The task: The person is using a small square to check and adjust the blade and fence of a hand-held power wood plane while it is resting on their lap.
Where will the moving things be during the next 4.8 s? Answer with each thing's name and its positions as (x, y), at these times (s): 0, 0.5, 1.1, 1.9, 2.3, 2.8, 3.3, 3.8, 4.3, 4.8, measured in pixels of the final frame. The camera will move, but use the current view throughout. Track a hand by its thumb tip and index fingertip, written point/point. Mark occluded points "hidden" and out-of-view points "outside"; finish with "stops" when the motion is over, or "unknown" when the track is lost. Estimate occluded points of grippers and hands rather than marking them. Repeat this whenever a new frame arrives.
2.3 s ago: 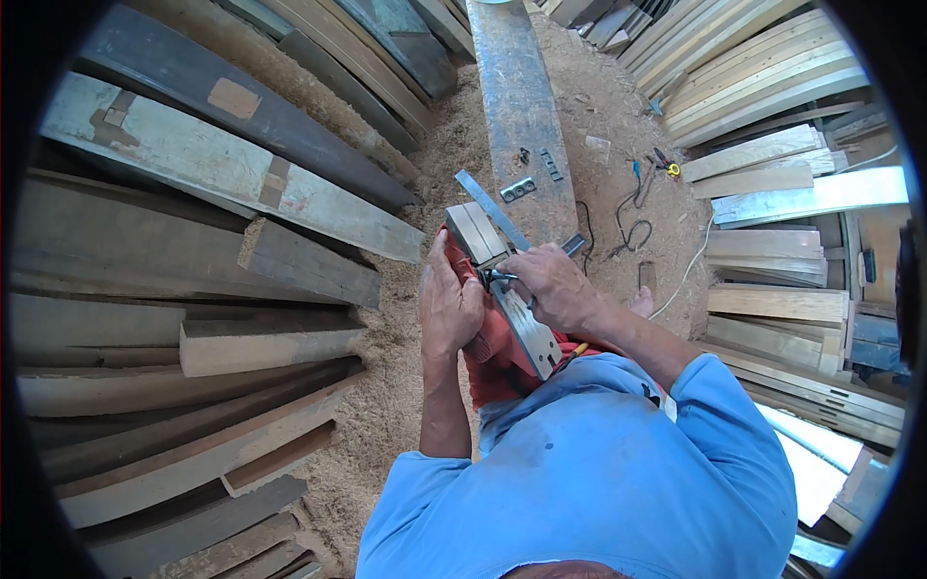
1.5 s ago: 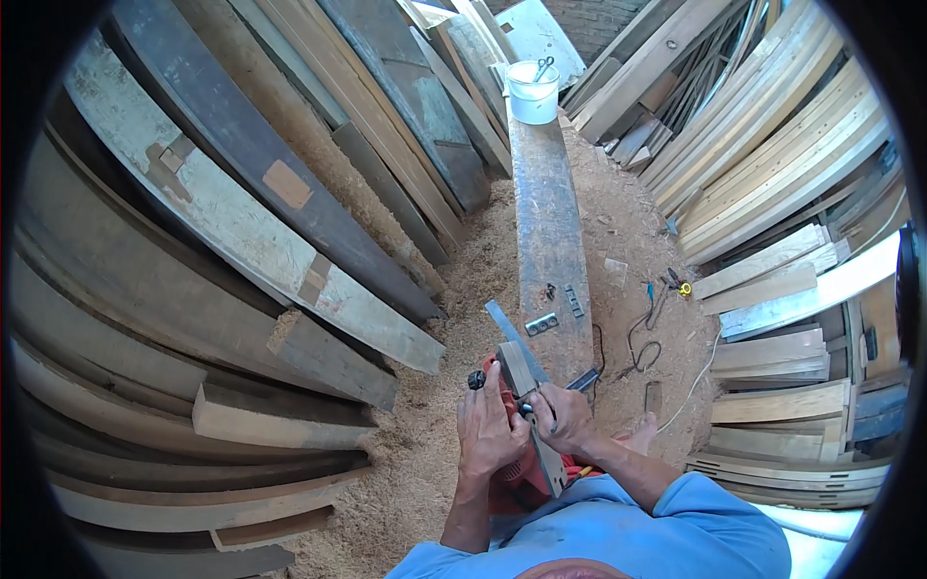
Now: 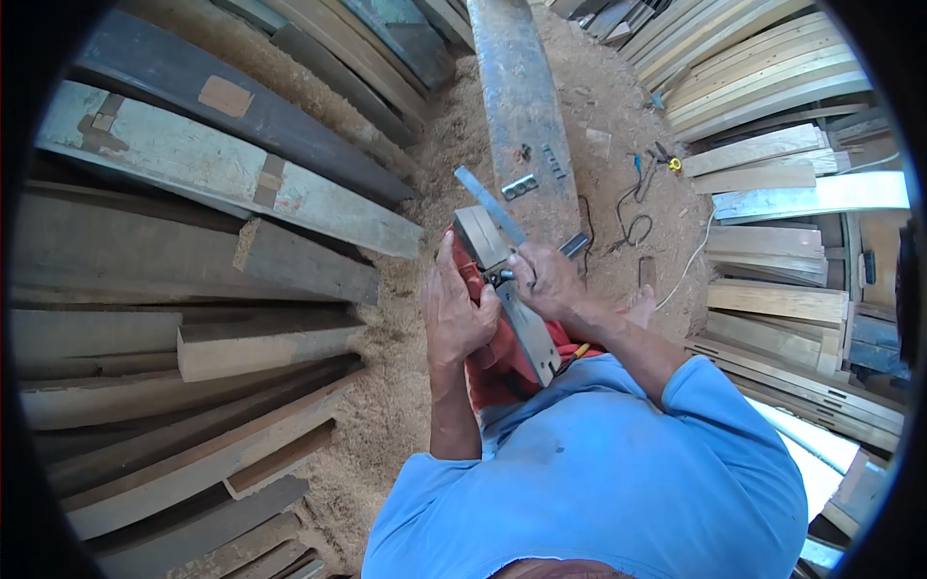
red electric hand planer: (501, 304) (499, 304) (502, 303) (489, 303) (492, 290) (484, 293) (482, 298) (489, 298) (484, 299) (490, 306)
T-handle socket wrench: (511, 274) (511, 271) (524, 268) (547, 219) (558, 218) stops
left hand: (484, 289)/(446, 233) (478, 285)/(434, 235) (478, 300)/(445, 240) (476, 279)/(424, 234) (464, 258)/(426, 221) (461, 263)/(419, 227) (459, 273)/(419, 236) (467, 273)/(418, 233) (452, 270)/(412, 229) (460, 279)/(420, 237)
right hand: (511, 262)/(525, 272) (524, 278)/(521, 269) (515, 261)/(523, 269) (549, 231)/(550, 208) (515, 257)/(511, 239) (504, 269)/(495, 244) (497, 286)/(492, 267) (520, 277)/(517, 258) (536, 276)/(534, 265) (558, 199)/(570, 194)

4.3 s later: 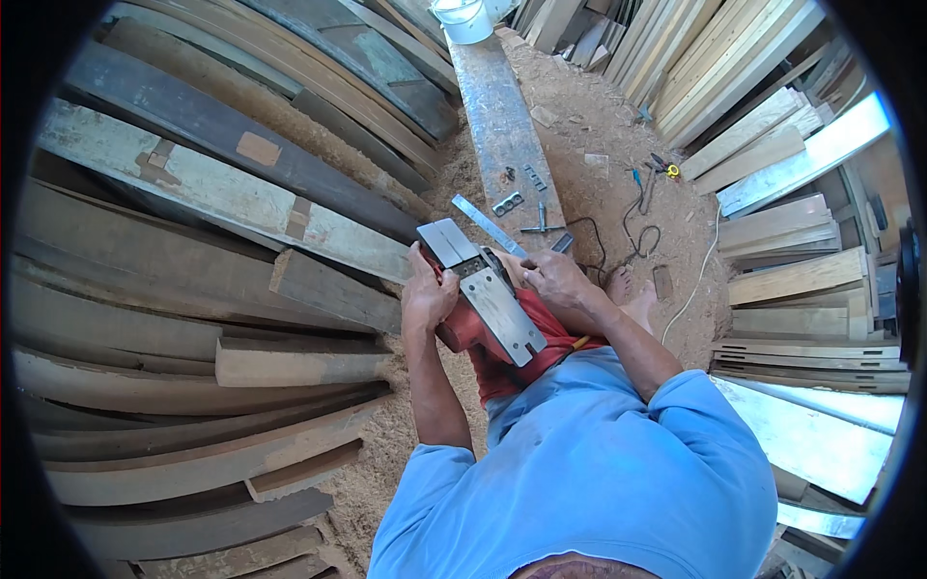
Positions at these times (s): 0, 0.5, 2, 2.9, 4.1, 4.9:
planer blade with adjusting plate: (533, 178) (533, 178) (524, 246) (484, 258) (470, 268) (467, 273)
left hand: (446, 271)/(411, 240) (452, 276)/(417, 246) (440, 284)/(437, 273) (426, 294)/(400, 275) (435, 296)/(433, 283) (447, 282)/(410, 266)
right hand: (526, 273)/(526, 265) (547, 208)/(558, 203) (541, 255)/(543, 240) (506, 258)/(507, 249) (489, 259)/(492, 261) (489, 271)/(487, 263)

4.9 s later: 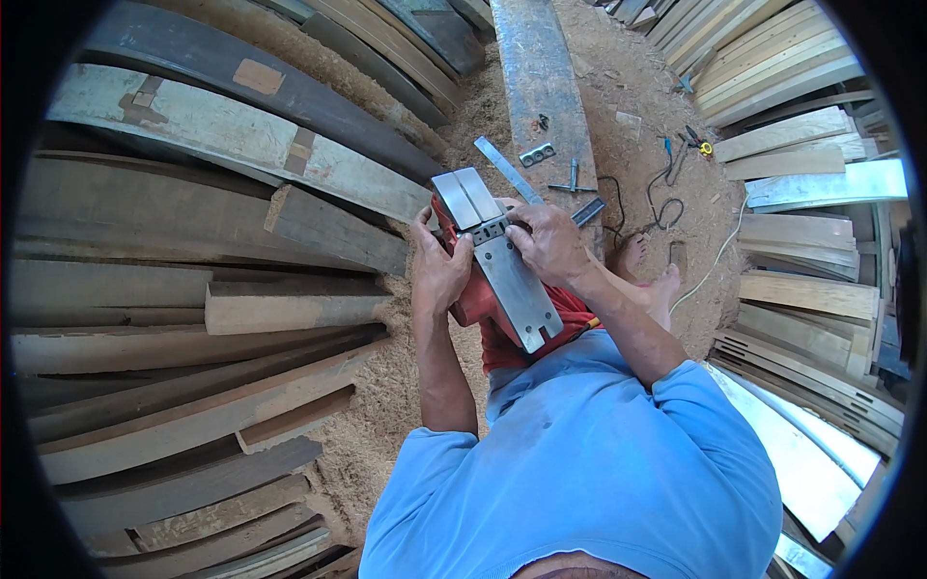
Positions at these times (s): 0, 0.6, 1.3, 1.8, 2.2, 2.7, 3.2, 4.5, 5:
three-hole metal blade clamp plate: (537, 155) (537, 155) (537, 155) (537, 155) (537, 155) (537, 162) (546, 145) (581, 184) (566, 228)
left hand: (464, 236)/(424, 213) (457, 238)/(429, 223) (458, 238)/(434, 225) (455, 240)/(434, 224) (457, 244)/(438, 224) (461, 248)/(439, 227) (459, 247)/(438, 227) (455, 236)/(433, 217) (455, 237)/(435, 219)
right hand: (513, 230)/(512, 220) (501, 242)/(494, 231) (503, 244)/(495, 226) (501, 247)/(491, 227) (547, 165)/(560, 158) (534, 165)/(560, 148) (556, 150)/(562, 146) (584, 176)/(563, 163) (558, 207)/(537, 198)

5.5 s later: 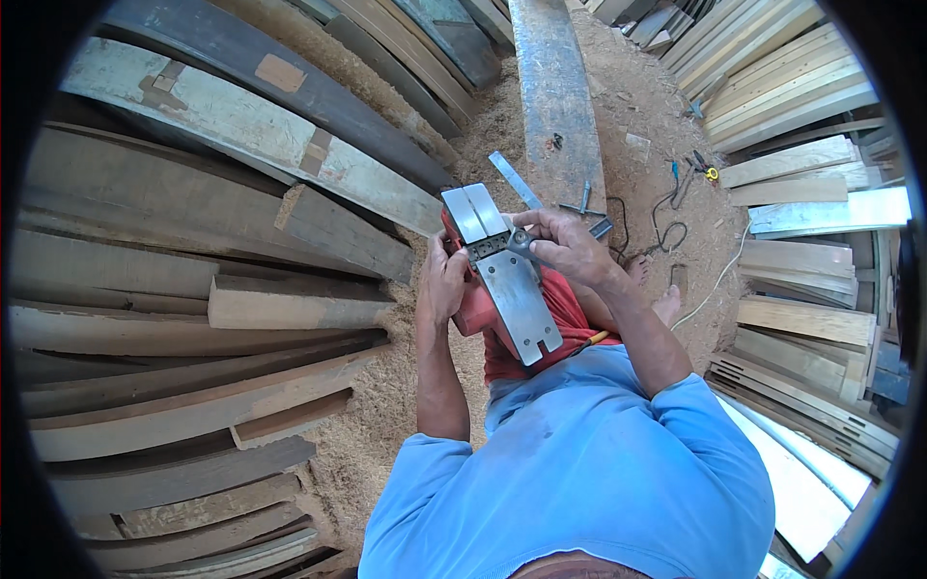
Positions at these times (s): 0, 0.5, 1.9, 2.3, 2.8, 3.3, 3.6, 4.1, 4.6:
three-hole metal blade clamp plate: (520, 243) (492, 266) (482, 249) (482, 249) (491, 244) (486, 254) (490, 249) stops
left hand: (461, 250)/(453, 232) (465, 246)/(441, 223) (442, 233)/(436, 218) (466, 240)/(443, 238) (472, 248)/(454, 246) (462, 257)/(447, 248) (469, 254)/(451, 253) (472, 256)/(451, 256) (479, 260)/(453, 255)
right hand: (538, 249)/(512, 230) (514, 261)/(496, 248) (501, 250)/(494, 240) (499, 256)/(494, 248) (524, 238)/(517, 219) (520, 252)/(517, 226) (519, 257)/(511, 239) (551, 189)/(544, 173) (556, 158)/(551, 149)

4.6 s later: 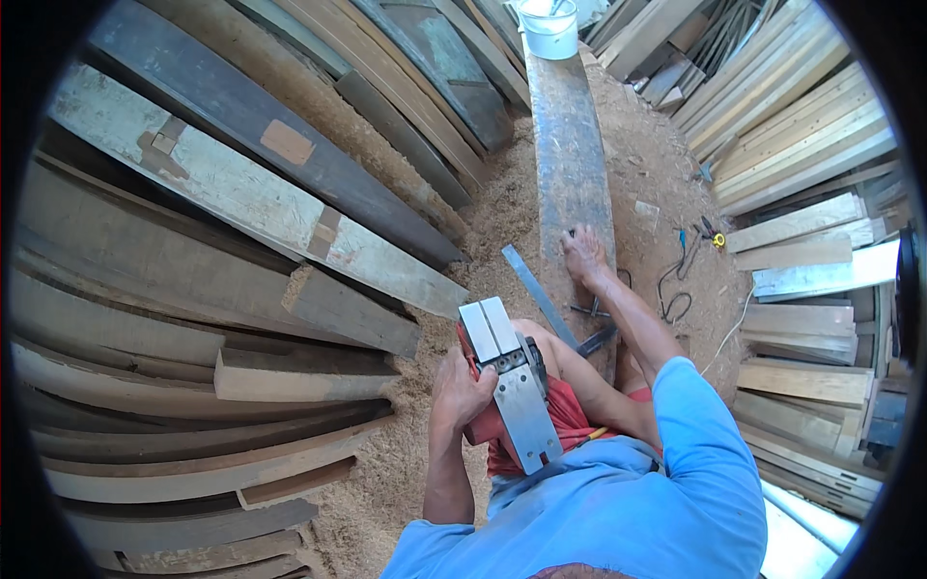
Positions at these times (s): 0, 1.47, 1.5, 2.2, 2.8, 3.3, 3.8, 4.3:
small dark bolts: (572, 232) (593, 280) stops
left hand: (488, 369)/(463, 359) (488, 360)/(465, 344) stops
right hand: (568, 246)/(562, 235) (596, 279)/(598, 273) (595, 283)/(598, 278) (532, 354)/(529, 347) (523, 352)/(519, 346) (524, 354)/(522, 347) stops

